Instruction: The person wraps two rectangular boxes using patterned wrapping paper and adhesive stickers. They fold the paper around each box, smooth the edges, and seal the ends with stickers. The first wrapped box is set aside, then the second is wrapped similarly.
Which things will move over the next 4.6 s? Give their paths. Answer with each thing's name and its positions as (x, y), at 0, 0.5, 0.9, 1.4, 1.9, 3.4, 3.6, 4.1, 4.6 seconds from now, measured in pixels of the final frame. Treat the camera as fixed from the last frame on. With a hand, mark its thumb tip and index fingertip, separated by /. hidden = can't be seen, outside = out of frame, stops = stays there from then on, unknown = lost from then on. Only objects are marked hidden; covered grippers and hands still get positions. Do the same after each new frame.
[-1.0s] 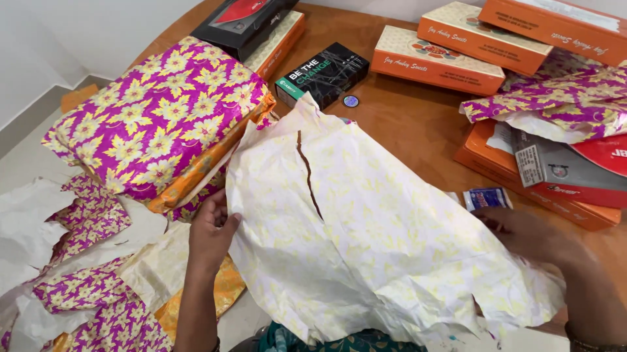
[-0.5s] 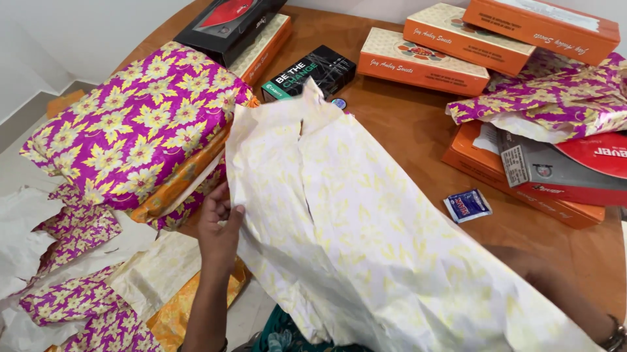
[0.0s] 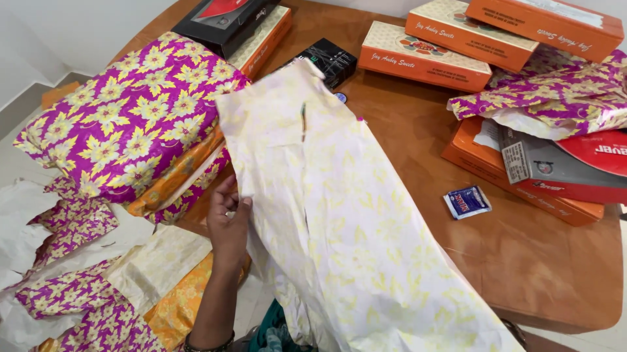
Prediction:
torn floral wrapping paper sheet with white underside: (353, 235) (352, 187) (371, 195) (365, 205) (359, 189) (352, 172) (340, 165) stops
orange and cream sweets box: (545, 24) (545, 24) (545, 24) (545, 24) (545, 24) (545, 24) (545, 24) (521, 5) (519, 15)
left hand: (249, 199)/(238, 179) (192, 169)/(178, 148) (176, 125)/(172, 96) (352, 215)/(346, 171) (360, 190)/(351, 148) (371, 193)/(357, 151) (374, 193)/(360, 151) (375, 190)/(361, 149) (375, 188)/(362, 148)
right hand: (474, 282)/(463, 262) (509, 182)/(507, 173) (601, 133)/(600, 130) (475, 154)/(461, 133) (397, 176)/(400, 140) (425, 114)/(421, 90) (461, 51)/(465, 30) (505, 40)/(514, 22) (504, 50)/(512, 33)

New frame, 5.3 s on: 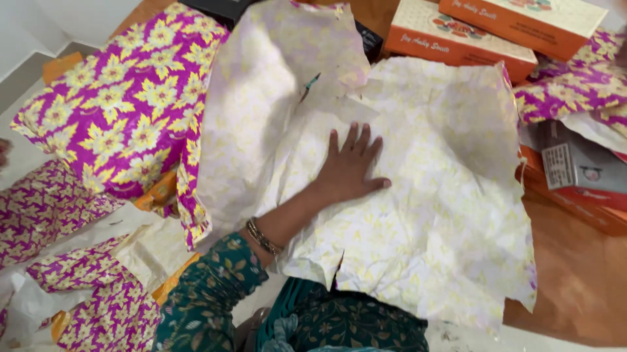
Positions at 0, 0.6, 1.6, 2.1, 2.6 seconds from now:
orange and cream sweets box: (490, 68) (385, 168) (415, 193) (385, 176) (387, 173)
left hand: (391, 185)/(380, 136) (360, 198)/(353, 172) (379, 190)/(365, 156) (346, 152)/(339, 137) (348, 156)/(341, 135)
right hand: (542, 111)/(550, 86) (401, 256)/(399, 219) (492, 137)/(454, 134) (439, 159)/(435, 140) (438, 159)/(438, 140)

